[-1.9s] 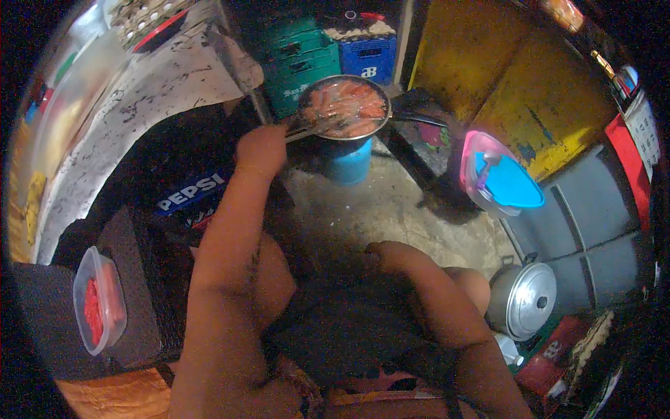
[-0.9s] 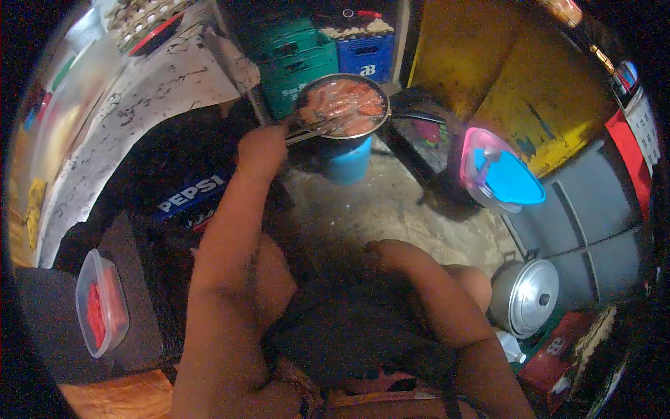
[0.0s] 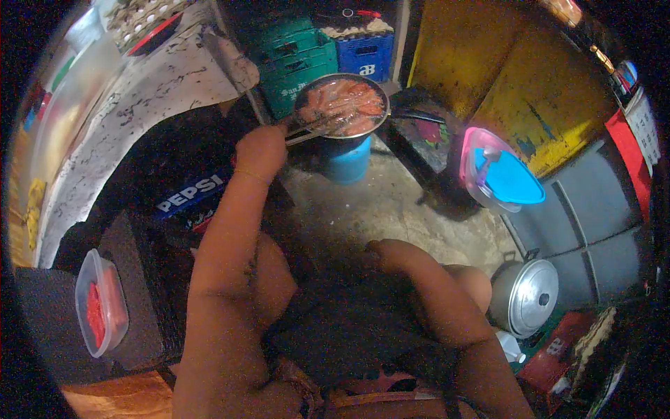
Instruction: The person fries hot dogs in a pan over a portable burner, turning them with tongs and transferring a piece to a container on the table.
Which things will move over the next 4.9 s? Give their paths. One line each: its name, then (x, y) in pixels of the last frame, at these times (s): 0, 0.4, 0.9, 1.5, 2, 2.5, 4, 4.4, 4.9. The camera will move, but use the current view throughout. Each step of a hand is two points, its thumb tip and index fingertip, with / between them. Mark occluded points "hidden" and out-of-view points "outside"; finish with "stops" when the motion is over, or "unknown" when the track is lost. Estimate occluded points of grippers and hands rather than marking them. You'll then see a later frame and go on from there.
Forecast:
metal tongs: (310, 130) (298, 121) (302, 131) (314, 123) (319, 119) (317, 125) (339, 118) (344, 112) outside
left hand: (276, 139)/(278, 136) (268, 139)/(267, 132) (267, 140)/(267, 137) (279, 142)/(280, 132) (288, 148)/(289, 146) (285, 149)/(282, 131) (312, 141)/(310, 125) (322, 145)/(321, 124) outside/(256, 9)

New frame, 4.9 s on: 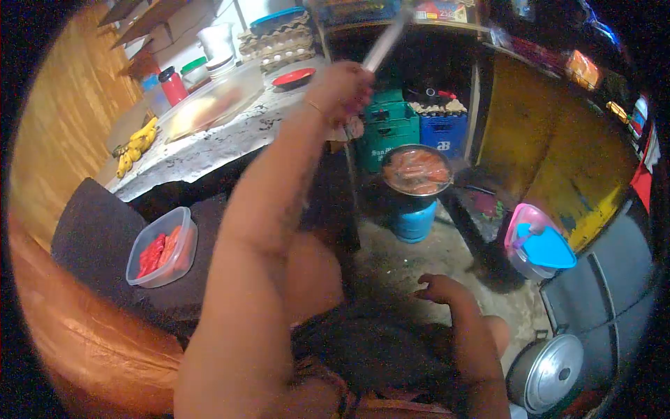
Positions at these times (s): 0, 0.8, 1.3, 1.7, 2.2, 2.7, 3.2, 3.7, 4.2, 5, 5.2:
metal tongs: (383, 46) (198, 88) (204, 55) (293, 46) (402, 170) (395, 177) (384, 179) (385, 172) (394, 176) (399, 166) (398, 165)
left hand: (372, 83)/(369, 88) (173, 92)/(171, 97) (181, 73)/(170, 79) (273, 62)/(264, 51) (376, 176)/(373, 175) (370, 184)/(370, 183) (361, 185)/(362, 183) (361, 180)/(362, 180) (370, 182)/(371, 181) (379, 170)/(377, 171) (378, 166)/(375, 168)
right hand: (414, 295)/(420, 282) (416, 301)/(421, 286) (418, 303)/(423, 288) (416, 305)/(419, 291) (414, 302)/(417, 295) (413, 306)/(415, 297) (408, 303)/(413, 289) (411, 302)/(415, 290) (412, 303)/(417, 292) (414, 305)/(415, 294) (411, 296)/(412, 288)

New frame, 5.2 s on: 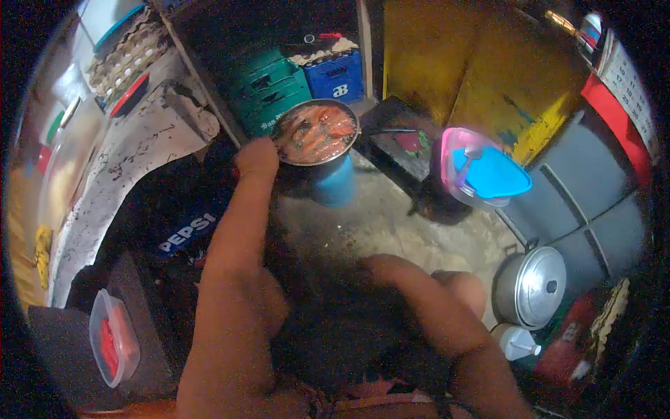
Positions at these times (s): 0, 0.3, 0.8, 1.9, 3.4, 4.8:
metal tongs: (288, 136) (283, 137) (291, 132) (285, 140) (285, 139) (279, 150)
left hand: (265, 147)/(263, 151) (259, 150)/(257, 153) (271, 142)/(268, 144) (259, 149)/(257, 150) (264, 149)/(260, 148) (253, 162)/(251, 159)

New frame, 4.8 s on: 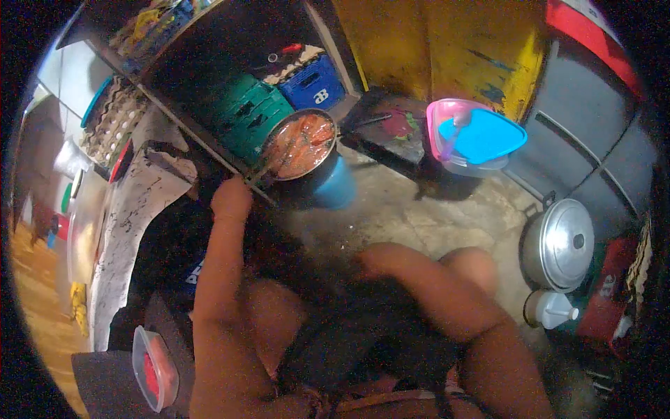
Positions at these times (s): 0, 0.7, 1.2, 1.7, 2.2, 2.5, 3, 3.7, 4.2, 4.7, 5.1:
metal tongs: (263, 171) (265, 174) (256, 170) (261, 170) (258, 167) (262, 172) (283, 160) (292, 149) (290, 145) (293, 139) (279, 165)
left hand: (242, 188)/(241, 185) (246, 196)/(245, 196) (243, 197)/(238, 196) (251, 192)/(245, 195) (241, 193)/(238, 193) (244, 195)/(243, 194) (261, 186)/(257, 182) (279, 164)/(271, 164) (275, 164)/(267, 161) (271, 150)/(270, 150) (253, 183)/(252, 181)

